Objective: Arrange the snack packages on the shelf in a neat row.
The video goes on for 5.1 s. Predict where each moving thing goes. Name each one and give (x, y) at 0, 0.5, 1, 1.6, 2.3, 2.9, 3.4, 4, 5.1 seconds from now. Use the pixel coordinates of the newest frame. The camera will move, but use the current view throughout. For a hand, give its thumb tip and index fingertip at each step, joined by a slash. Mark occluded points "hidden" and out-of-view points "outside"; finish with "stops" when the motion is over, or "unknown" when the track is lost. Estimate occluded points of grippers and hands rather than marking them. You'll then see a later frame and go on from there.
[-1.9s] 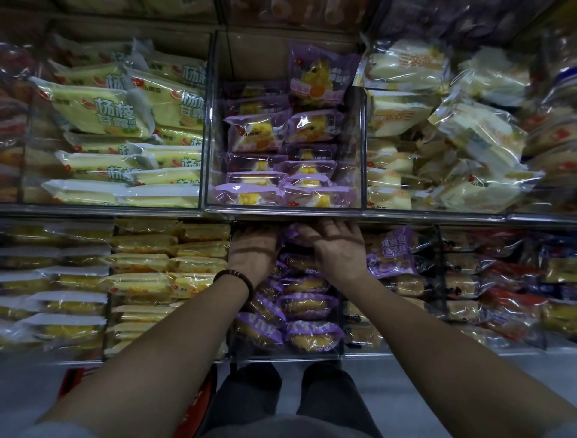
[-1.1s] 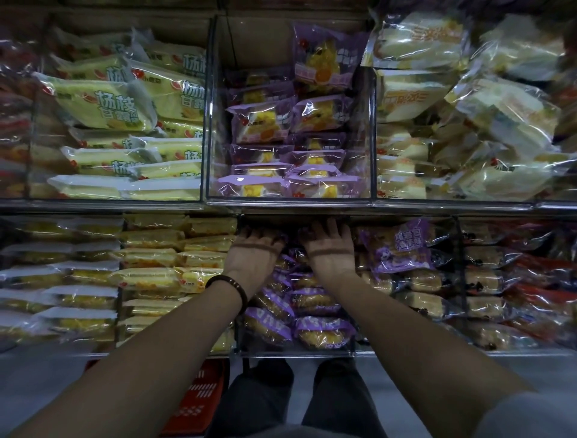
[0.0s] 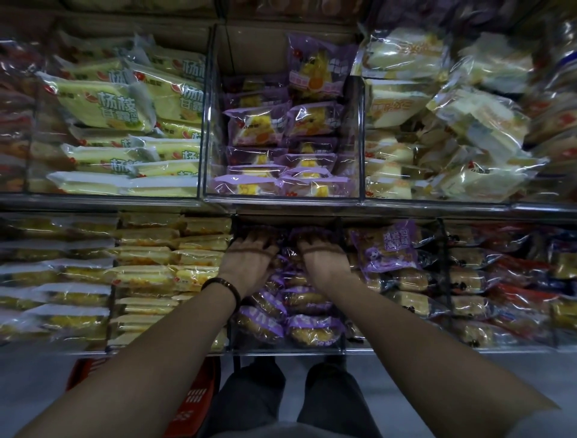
left hand: (275, 266)/(274, 247) (266, 250)/(271, 238) (258, 247)/(266, 239) (263, 255)/(262, 235) (291, 285)/(291, 277) (263, 273)/(264, 266) (271, 295)/(276, 275) (268, 268)/(263, 266) (277, 271)/(267, 248)
right hand: (305, 266)/(300, 241) (317, 251)/(307, 235) (312, 249)/(298, 236) (312, 257)/(298, 247) (313, 250)/(303, 240) (308, 269)/(310, 252) (314, 290)/(306, 267) (319, 287)/(314, 263) (311, 296)/(310, 268)

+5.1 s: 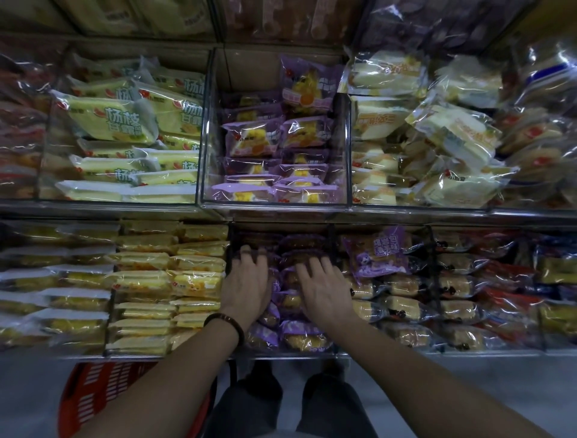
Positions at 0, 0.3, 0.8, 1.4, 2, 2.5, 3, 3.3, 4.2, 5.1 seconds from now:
purple snack package: (305, 337) (305, 337) (305, 337) (305, 337) (305, 337) (305, 337) (305, 337) (305, 337) (292, 335) (296, 328)
purple snack package: (292, 302) (286, 305) (288, 307) (288, 298) (293, 292) (295, 294) (294, 298) (301, 297) (307, 295) (307, 295)
purple snack package: (270, 314) (271, 315) (267, 315) (272, 313) (270, 298) (271, 295) (269, 299) (259, 296) stops
left hand: (272, 276)/(262, 254) (271, 300)/(270, 284) (254, 317)/(264, 290) (259, 305)/(260, 283) (253, 301)/(250, 284) (256, 290)/(250, 277) (264, 306)/(262, 279) (272, 315)/(275, 305) (275, 326)/(279, 309) (255, 328)/(265, 314)
right hand: (305, 300)/(304, 273) (295, 311)/(292, 278) (310, 319)/(305, 291) (304, 314)/(304, 292) (313, 313)/(300, 280) (311, 304)/(298, 288) (308, 307)/(294, 287) (298, 329)/(300, 306) (289, 332)/(298, 322) (316, 333)/(305, 309)

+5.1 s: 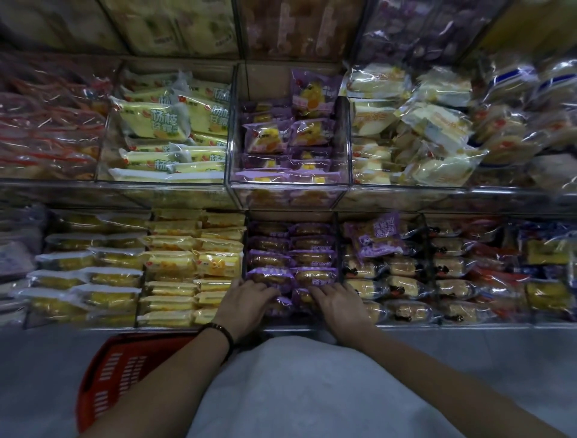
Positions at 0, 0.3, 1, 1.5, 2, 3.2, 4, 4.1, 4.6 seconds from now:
purple snack package: (374, 237) (374, 237) (374, 237) (374, 237) (374, 237) (365, 240) (289, 292) (274, 300) (259, 309)
purple snack package: (307, 297) (307, 292) (312, 278) (312, 277) (318, 292) stops
purple snack package: (278, 303) (277, 295) (276, 278) (271, 275) (268, 293) stops
left hand: (271, 300)/(278, 289) (269, 299)/(277, 285) (266, 290)/(271, 273) (267, 291)/(272, 275) (282, 315)/(280, 304) (273, 346)/(274, 350) (253, 323)/(252, 304) (247, 322)/(247, 298) (249, 328)/(249, 297)
right hand: (325, 304)/(313, 285) (325, 299)/(312, 275) (325, 302)/(318, 285) (321, 290)/(309, 275) (311, 324)/(310, 313) (378, 246)/(376, 230) (307, 307)/(303, 288) (293, 314)/(288, 297) (261, 319)/(261, 299)

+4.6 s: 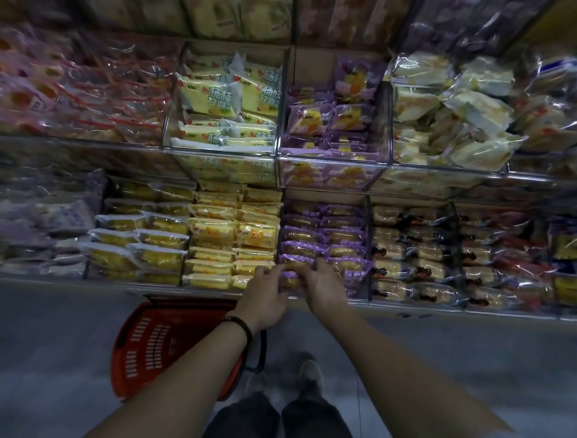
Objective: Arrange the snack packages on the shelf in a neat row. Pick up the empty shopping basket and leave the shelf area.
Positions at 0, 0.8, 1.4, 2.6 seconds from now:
left hand: (286, 291)/(286, 264) (288, 309)/(292, 279) (195, 409)/(198, 396) (149, 408)/(174, 385)
right hand: (296, 285)/(296, 268) (313, 318)/(311, 282) (257, 379)/(265, 367) (198, 412)/(201, 391)

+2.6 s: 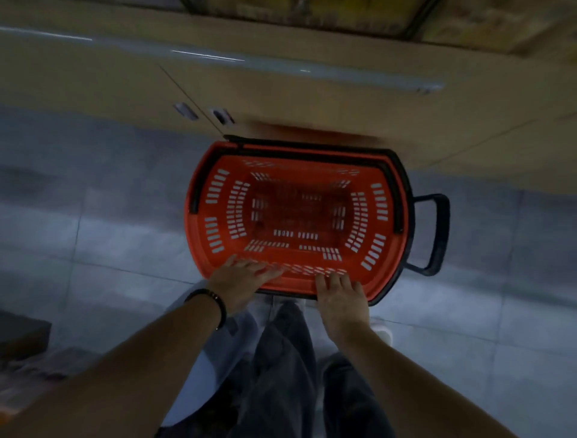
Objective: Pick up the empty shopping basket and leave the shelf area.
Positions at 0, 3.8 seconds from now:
red shopping basket: (299, 217) outside
left hand: (249, 286)/(281, 260) outside
right hand: (325, 301)/(323, 273) outside

